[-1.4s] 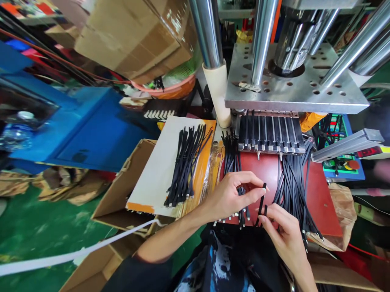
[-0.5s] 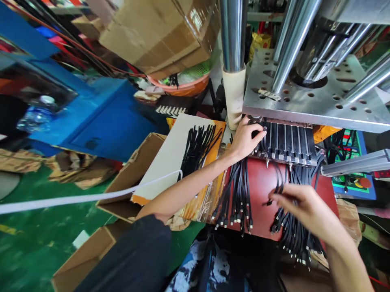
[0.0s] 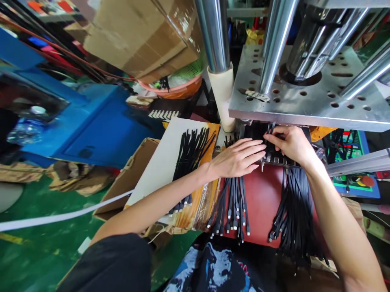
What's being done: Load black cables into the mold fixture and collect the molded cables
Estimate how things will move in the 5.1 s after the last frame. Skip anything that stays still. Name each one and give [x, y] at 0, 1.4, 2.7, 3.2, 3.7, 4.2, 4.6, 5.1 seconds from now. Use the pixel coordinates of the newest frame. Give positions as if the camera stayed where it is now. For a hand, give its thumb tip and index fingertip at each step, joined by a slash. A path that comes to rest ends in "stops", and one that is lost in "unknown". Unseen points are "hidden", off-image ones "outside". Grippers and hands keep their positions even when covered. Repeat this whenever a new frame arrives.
pair of flat black cables: [266, 146] [273, 143] stops
pair of flat black cables: hidden hidden [277, 215] [271, 236] [264, 193] [287, 143] [290, 143] [286, 143]
left hand: [255, 166]/[265, 157] [269, 135]/[269, 135] [273, 237]/[273, 220] [289, 224]/[286, 223] [282, 151]/[274, 157] [278, 161]/[284, 150] [281, 174]/[286, 157] [291, 162]/[288, 140]
right hand: [263, 135]/[268, 143] [285, 130]/[275, 127] [265, 224]/[268, 242] [273, 225]/[265, 223] [255, 228]/[261, 243] [281, 141]/[287, 150] [284, 139]/[283, 135] [296, 144]/[286, 134]

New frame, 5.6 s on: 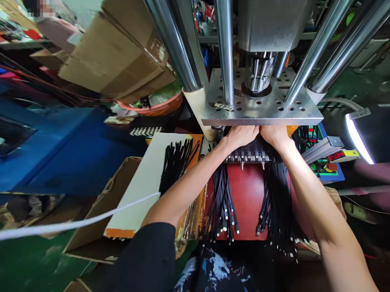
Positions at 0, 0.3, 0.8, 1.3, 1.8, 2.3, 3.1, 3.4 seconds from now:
pair of flat black cables: hidden hidden [249, 200] [257, 204] [263, 209] [256, 223] [270, 155] [271, 145]
left hand: [258, 128]/[256, 128] [233, 186]/[228, 193] [244, 207]/[240, 209] [250, 232]/[245, 236] [248, 251]/[248, 249] [264, 209]/[262, 209] [263, 132]/[260, 137] [264, 164]/[271, 156]
right hand: [263, 121]/[260, 119] [273, 184]/[279, 187] [253, 214]/[259, 226] [250, 219]/[251, 226] [261, 208]/[261, 216] [256, 219]/[253, 222] [276, 168]/[286, 178] [265, 135]/[274, 144]

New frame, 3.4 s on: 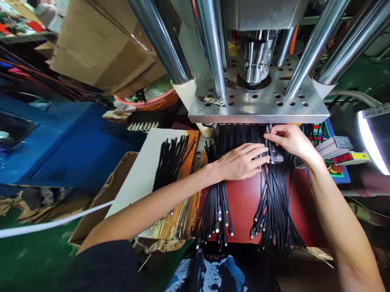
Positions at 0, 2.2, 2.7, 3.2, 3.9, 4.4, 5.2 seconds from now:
left hand: [260, 164]/[269, 156] [203, 232]/[201, 241] unknown
right hand: [263, 134]/[273, 143] [285, 241]/[289, 242] [289, 243]/[295, 246] unknown

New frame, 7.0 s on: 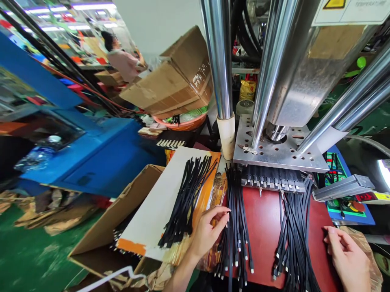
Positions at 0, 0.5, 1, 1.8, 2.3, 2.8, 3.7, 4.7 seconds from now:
bunch of molded black cables: [271, 178] [271, 178] [271, 178] [271, 178] [271, 178] [271, 178] [271, 178] [268, 169]
single flat black cable: hidden hidden hidden hidden [229, 232] [223, 232] [212, 232] hidden
right hand: [328, 231]/[325, 231] [328, 230]/[325, 231] [328, 230]/[325, 231] [328, 230]/[325, 231] [328, 230]/[326, 231] [328, 231]/[325, 231] [327, 230]/[325, 231] [275, 147]/[273, 149]

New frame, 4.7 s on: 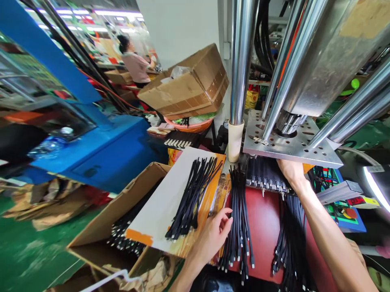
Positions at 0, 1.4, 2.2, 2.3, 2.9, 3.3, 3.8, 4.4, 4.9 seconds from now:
bunch of molded black cables: [270, 173] [282, 269] [197, 192] stops
pair of flat black cables: hidden hidden hidden hidden [245, 234] [245, 235] [264, 243] [269, 249] [270, 247]
left hand: [231, 220]/[234, 215] outside [177, 231]/[177, 209] [177, 231]/[176, 209] [241, 285]/[247, 269] [253, 251]/[258, 260] [270, 244]/[279, 255] [277, 227]/[279, 226] [285, 227]/[278, 228]
right hand: [278, 153]/[276, 155] outside [205, 188]/[211, 187] [211, 196]/[218, 192] [254, 253]/[258, 263] [279, 243]/[289, 261] outside [268, 249]/[266, 262] [270, 238]/[269, 244]

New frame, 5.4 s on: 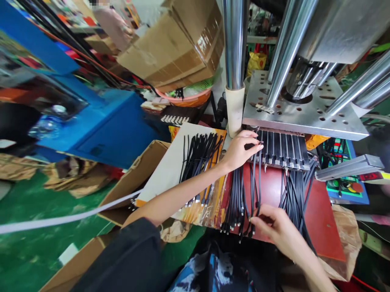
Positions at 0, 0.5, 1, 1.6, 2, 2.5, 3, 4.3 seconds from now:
pair of flat black cables: [256, 185] [255, 145] [254, 146] [258, 146] [256, 145] [260, 143] stops
pair of flat black cables: hidden hidden hidden hidden hidden [252, 195] [258, 198] [268, 215]
left hand: [262, 146]/[260, 147] [249, 159]/[257, 151] [254, 168]/[260, 155] [259, 139]/[258, 132] [259, 130]/[257, 130] [247, 224]/[250, 213] [270, 214]/[270, 222] [277, 193]/[278, 188]
right hand: [251, 215]/[257, 225] [255, 139]/[259, 145] [261, 138]/[262, 139] [266, 133]/[261, 130] [267, 127]/[262, 125] [260, 213]/[261, 221] [285, 214]/[287, 221] [265, 220]/[263, 231]

